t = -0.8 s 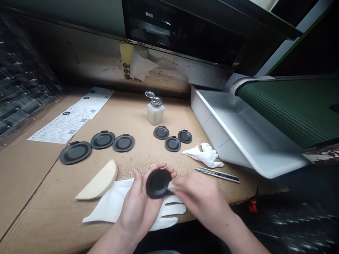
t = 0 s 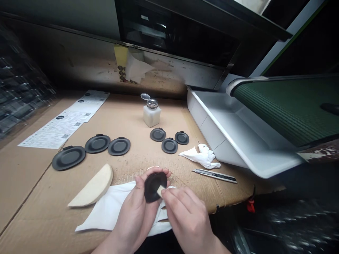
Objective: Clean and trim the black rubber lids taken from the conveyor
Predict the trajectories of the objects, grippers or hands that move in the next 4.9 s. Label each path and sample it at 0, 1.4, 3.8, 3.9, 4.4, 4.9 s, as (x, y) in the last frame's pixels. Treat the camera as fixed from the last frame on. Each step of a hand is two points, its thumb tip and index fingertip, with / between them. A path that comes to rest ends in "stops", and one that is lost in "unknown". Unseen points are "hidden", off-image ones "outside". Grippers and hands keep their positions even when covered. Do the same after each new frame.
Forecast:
black oval rubber lid: (155, 186) (156, 188) (116, 133) stops
black oval rubber lid: (331, 109) (331, 109) hidden hidden (151, 186) (149, 186)
notched half-round cream felt pad: (162, 191) (189, 193) (189, 193) (189, 193) (182, 179) (161, 193)
left hand: (140, 172)/(160, 169) (137, 171)/(156, 164) (145, 178)/(155, 174) (145, 177)/(157, 174) (139, 174)/(156, 167) (134, 174)/(151, 169)
right hand: (168, 201)/(159, 192) (158, 173)/(157, 174) unknown

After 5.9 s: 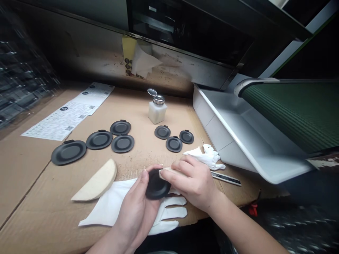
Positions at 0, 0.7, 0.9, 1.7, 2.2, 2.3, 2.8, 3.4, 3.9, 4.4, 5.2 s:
black oval rubber lid: (157, 184) (157, 184) (159, 185) (159, 185) (160, 185) (159, 185) (156, 192) (159, 187) (158, 189) (159, 190) (162, 189)
notched half-round cream felt pad: (165, 174) (156, 201) (170, 196) (175, 187) (168, 187) (170, 179) (147, 165) (183, 178) (195, 189) stops
crumpled white cloth: (208, 157) (208, 157) (208, 157) (208, 157) (208, 157) (208, 157) (208, 157) (208, 157) (191, 150) (156, 174) (168, 165)
left hand: (148, 170)/(161, 167) (148, 171)/(162, 168) (148, 170)/(163, 168) (144, 168)/(162, 165) (148, 169)/(166, 169) (148, 168)/(166, 168) (149, 170)/(163, 166) (140, 171)/(164, 167) (141, 172)/(165, 168) (147, 172)/(162, 164) (151, 170)/(163, 161)
right hand: (173, 178)/(164, 176) (163, 207)/(154, 202) (174, 200)/(165, 196) (177, 190)/(169, 185) (175, 190)/(167, 184) (175, 186)/(167, 179) (155, 168)/(152, 164) (184, 183)/(181, 176) (193, 150)/(191, 153) (161, 175)/(161, 177) (165, 172)/(169, 177)

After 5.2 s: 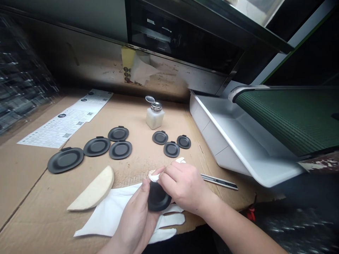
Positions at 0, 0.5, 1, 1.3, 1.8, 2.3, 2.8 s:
black oval rubber lid: (159, 195) (157, 194) (156, 192) (154, 188) (149, 188) stops
crumpled white cloth: (165, 171) (199, 150) (204, 164) stops
silver and black utility knife: (218, 181) (218, 181) (203, 178) (205, 178) (153, 192) (145, 188) (144, 193)
left hand: (148, 177)/(160, 167) (150, 177)/(159, 170) (146, 178)/(160, 172) (142, 177)/(153, 165) (138, 179)/(146, 169) stops
right hand: (162, 178)/(166, 183) (203, 152)/(204, 157) (201, 171)/(196, 171) (208, 178)/(205, 175) (164, 194)/(158, 181) (160, 191)/(152, 180) (160, 194)/(150, 185)

